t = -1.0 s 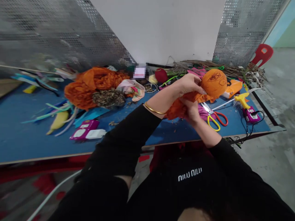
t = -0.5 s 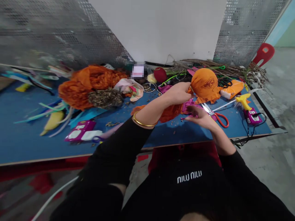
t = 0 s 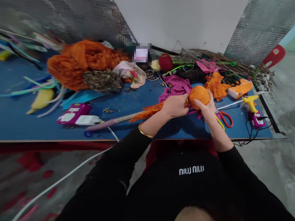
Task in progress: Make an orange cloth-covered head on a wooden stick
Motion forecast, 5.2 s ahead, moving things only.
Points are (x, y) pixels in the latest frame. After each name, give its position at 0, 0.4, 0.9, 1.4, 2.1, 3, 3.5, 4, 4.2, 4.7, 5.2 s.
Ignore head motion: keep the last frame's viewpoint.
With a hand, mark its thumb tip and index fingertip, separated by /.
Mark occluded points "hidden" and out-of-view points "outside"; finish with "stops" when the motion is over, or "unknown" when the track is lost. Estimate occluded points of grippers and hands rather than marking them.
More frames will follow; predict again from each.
wooden stick with orange cloth head: (150, 112) (144, 107) (147, 107) (147, 109) (147, 108) (144, 105) stops
grey ball of twine: hidden hidden hidden hidden hidden hidden (190, 54) (194, 45) (195, 30) (196, 33) (206, 54)
left hand: (187, 105)/(187, 99) (183, 101)/(185, 99) (192, 104)/(190, 95) (194, 106)/(188, 96) (193, 104)/(188, 95) (188, 99)/(187, 95) stops
right hand: (194, 99)/(204, 90) (198, 100)/(211, 90) (207, 83)/(204, 88) (202, 91)/(201, 90) (201, 91)/(200, 90) (196, 52)/(197, 52) (193, 57)/(195, 57) (194, 38)/(197, 39) (200, 28)/(198, 30) (200, 25)/(199, 30) (202, 58)/(204, 57)

